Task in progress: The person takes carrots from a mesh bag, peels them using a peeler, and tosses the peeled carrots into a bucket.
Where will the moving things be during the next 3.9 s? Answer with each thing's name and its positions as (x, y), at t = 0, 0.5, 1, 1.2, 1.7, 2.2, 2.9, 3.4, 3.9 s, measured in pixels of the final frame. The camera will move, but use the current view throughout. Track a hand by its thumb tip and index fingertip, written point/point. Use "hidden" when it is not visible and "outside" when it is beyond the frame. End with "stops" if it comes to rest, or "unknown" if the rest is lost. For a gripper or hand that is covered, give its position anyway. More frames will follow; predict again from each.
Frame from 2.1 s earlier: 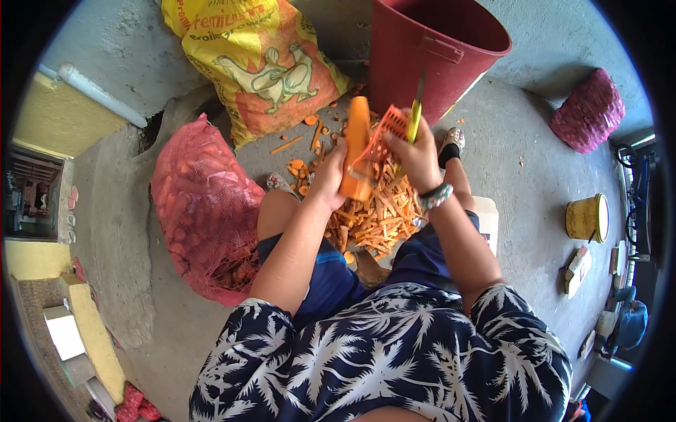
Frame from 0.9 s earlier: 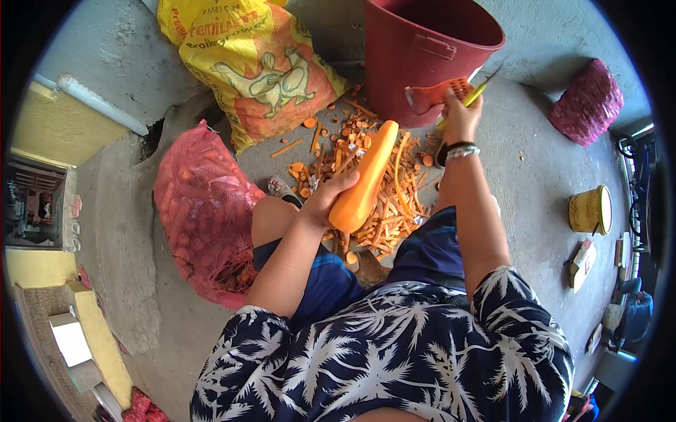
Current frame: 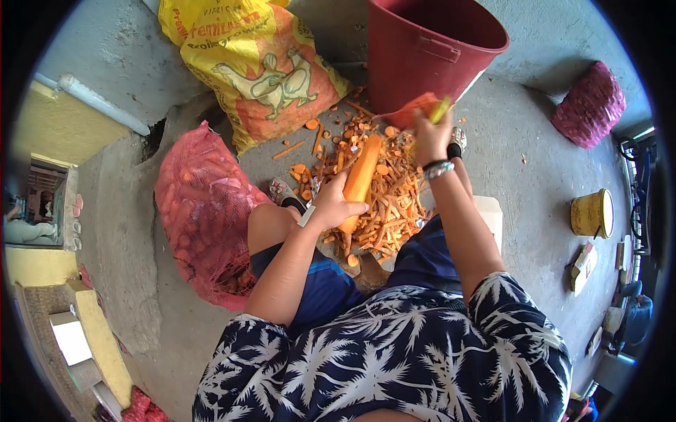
large peeled carrot: (359, 181) (405, 87) hidden hidden hidden hidden hidden hidden hidden
carrot: hidden hidden hidden hidden hidden hidden (240, 276) (247, 309) (219, 318)
orange plastic peeler: (410, 112) (418, 186) (413, 200) (413, 197) (408, 204) (405, 203) (407, 199) (404, 199) (401, 200)
yellow-handled knife: (440, 110) (435, 176) (424, 186) (426, 184) (422, 187) (419, 186) (419, 185) (418, 184) (412, 182)
left hand: (365, 208)/(356, 171) (378, 70)/(383, 76) (251, 247)/(248, 246) (255, 273)/(250, 273) (252, 269)/(238, 271) (251, 272)/(242, 265) (220, 282)/(223, 276) (240, 296)/(234, 291) (222, 311)/(213, 310)
right hand: (420, 110)/(434, 103) (419, 187)/(427, 175) (414, 197)/(422, 184) (414, 194)/(424, 182) (413, 197)/(419, 185) (410, 198)/(418, 185) (410, 198)/(420, 184) (408, 196)/(416, 182) (404, 196)/(411, 182)

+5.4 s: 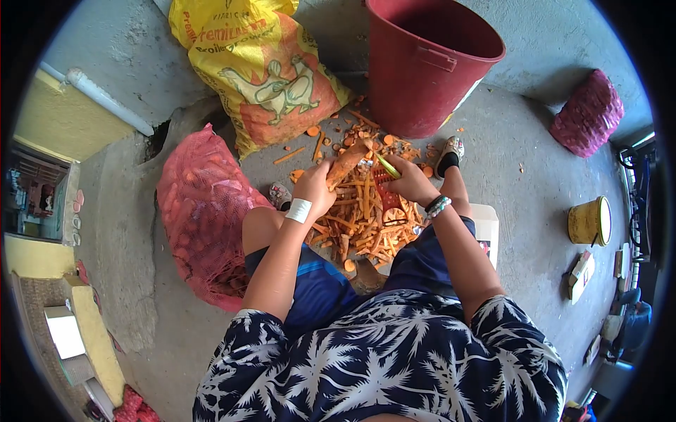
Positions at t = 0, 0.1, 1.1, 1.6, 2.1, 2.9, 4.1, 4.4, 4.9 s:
carrot: (345, 164) (345, 166) (332, 76) (343, 150) (347, 169) (345, 158) (319, 124) (324, 129) (321, 142)
orange plastic peeler: (389, 196) (390, 196) (390, 231) (391, 197) (385, 203) (378, 221) (395, 173) (386, 162) (378, 144)
yellow-handled knife: (388, 167) (389, 167) (387, 207) (397, 170) (385, 175) (376, 194) (421, 160) (418, 156) (419, 144)
left hand: (333, 186)/(331, 161) (335, 191)/(334, 164) (259, 100)/(333, 70) (345, 175)/(331, 160) (343, 190)/(335, 177) (354, 180)/(345, 170) (303, 147)/(310, 140) (312, 149)/(335, 142) (309, 136)/(327, 139)
right hand: (388, 184)/(384, 163) (388, 184)/(384, 166) (388, 221)/(386, 206) (389, 183)/(391, 171) (374, 189)/(377, 175) (372, 211)/(382, 208) (403, 156)/(394, 153) (397, 154)/(391, 153) (387, 141)/(398, 136)

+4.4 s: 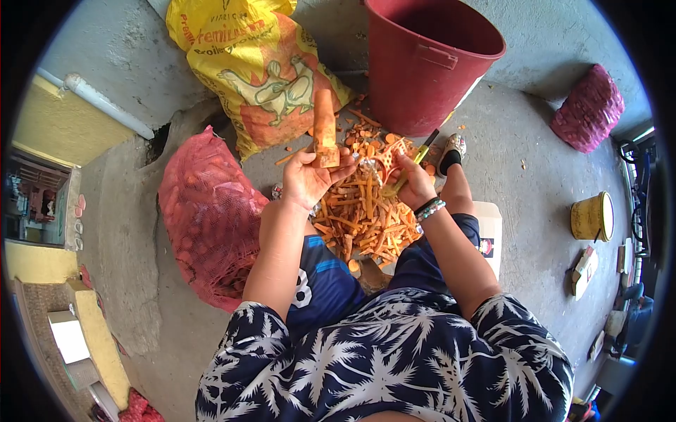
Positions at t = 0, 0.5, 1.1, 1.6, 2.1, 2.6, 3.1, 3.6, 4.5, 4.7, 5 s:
carrot: (325, 130) (323, 143) (345, 144) (334, 147) (346, 159) (336, 146) (341, 151) (350, 149) (347, 147) (347, 161) (334, 149)
orange plastic peeler: (389, 161) (381, 144) (365, 140) (387, 119) (370, 113) (365, 142) (400, 98) (369, 144) (368, 138) (386, 100) (376, 140)
yellow-handled knife: (420, 155) (422, 144) (398, 123) (423, 113) (397, 99) (397, 131) (431, 96) (403, 128) (396, 122) (411, 90) (416, 133)
left hand: (314, 150)/(337, 143) (311, 138)/(329, 140) (322, 145)/(344, 149) (323, 142)/(340, 145) (331, 149)/(345, 153) (327, 143)/(339, 141) (328, 141)/(345, 146) (337, 142)/(352, 145) (327, 143)/(346, 150) (333, 147)/(349, 156) (325, 143)/(340, 144)
right hand: (400, 153)/(394, 153) (390, 141)/(400, 135) (371, 136)/(383, 122) (393, 114)/(406, 107) (376, 109)/(385, 97) (371, 137)/(384, 122) (402, 95)/(416, 86) (376, 138)/(387, 122) (372, 132)/(381, 115) (390, 94)/(401, 83) (385, 132)/(398, 121)

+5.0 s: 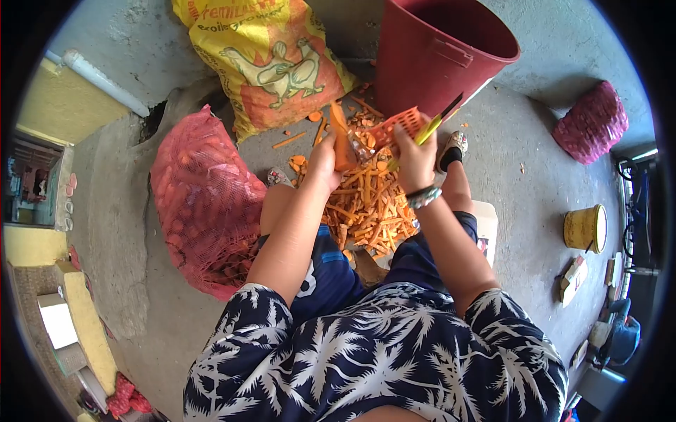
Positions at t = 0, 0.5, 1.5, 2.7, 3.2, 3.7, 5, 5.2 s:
carrot: (341, 137) (355, 154) (362, 153) (356, 144) (367, 141) (359, 144) (354, 144) (360, 146)
orange plastic peeler: (388, 131) (386, 98) (404, 96) (386, 127) (424, 89) (397, 120) (431, 108) (399, 114)
yellow-handled knife: (430, 129) (417, 85) (436, 86) (425, 114) (454, 95) (433, 119) (466, 118) (442, 108)
left hand: (332, 130)/(347, 132) (346, 136)/(358, 145) (349, 138)/(364, 145) (336, 130)/(366, 131) (377, 168)/(375, 138) (350, 138)/(361, 136) (338, 138)/(356, 143) (344, 138)/(363, 144)
right hand: (398, 124)/(412, 114) (393, 93)/(403, 81) (411, 90)/(422, 78) (393, 121)/(402, 108) (430, 88)/(446, 79) (402, 118)/(417, 104) (441, 104)/(453, 100) (411, 108)/(420, 92)

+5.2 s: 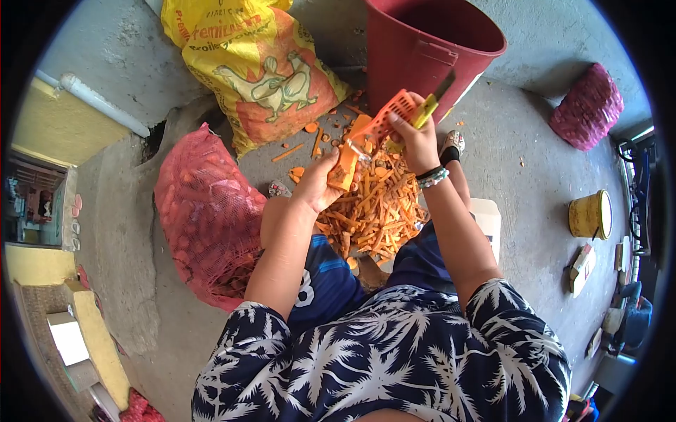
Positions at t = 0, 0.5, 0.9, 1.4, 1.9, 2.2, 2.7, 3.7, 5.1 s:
carrot: (350, 154) (337, 143) (352, 150) (353, 159) (351, 165) (351, 166) (354, 169) (343, 175) (354, 166)
orange plastic peeler: (384, 119) (436, 108) (399, 138) (392, 116) (376, 128) (400, 122) (409, 120) (375, 143) (391, 130)
yellow-handled knife: (426, 110) (467, 121) (417, 150) (430, 111) (408, 119) (427, 126) (436, 123) (410, 141) (434, 131)
left hand: (333, 148)/(352, 152) (329, 149)/(342, 142) (352, 154)/(350, 137) (362, 166)/(360, 169) (361, 173)/(356, 177) (356, 173)/(354, 174) (360, 181)/(358, 179) (354, 184)/(350, 186) (343, 154)/(358, 178)
right hand: (395, 113)/(404, 96) (443, 108)/(449, 106) (409, 136)/(395, 127) (396, 110)/(402, 105) (383, 119)/(399, 109) (398, 122)/(413, 116) (410, 117)/(421, 115) (386, 132)/(399, 124) (413, 116)/(420, 110)

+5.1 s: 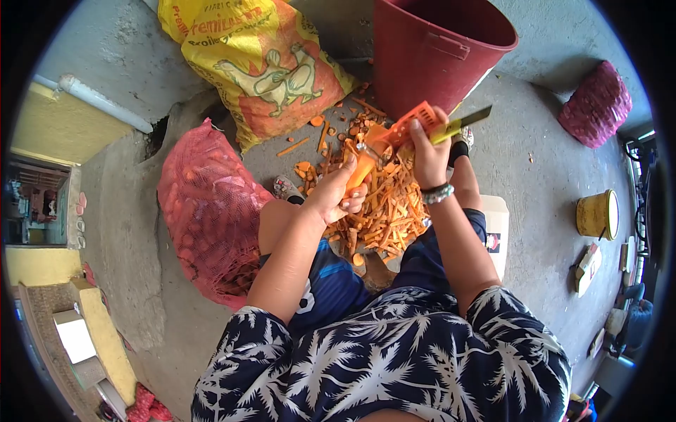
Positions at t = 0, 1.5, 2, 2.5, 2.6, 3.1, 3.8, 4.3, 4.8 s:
carrot: hidden hidden hidden hidden hidden (241, 274) (234, 242) (286, 172) (345, 178)
orange plastic peeler: (401, 129) (401, 212) (394, 212) (399, 216) (399, 217) (397, 214) (395, 216) (395, 202) (404, 215)
yellow-handled knife: (447, 131) (408, 191) (396, 193) (399, 195) (399, 196) (399, 194) (397, 195) (407, 180) (391, 177)
left hand: (350, 155)/(366, 180) (251, 231)/(249, 233) (269, 279)/(249, 271) (261, 276)/(251, 265) (261, 277)/(248, 266) (243, 279)/(233, 265) (236, 242)/(231, 235) (299, 192)/(303, 165) (349, 200)/(340, 183)
right hand: (425, 115)/(432, 107) (400, 203)/(406, 192) (392, 203)/(397, 195) (395, 205)/(400, 196) (395, 206)/(400, 195) (394, 204)/(399, 195) (394, 206)/(399, 195) (395, 189)/(398, 178) (385, 194)/(382, 188)

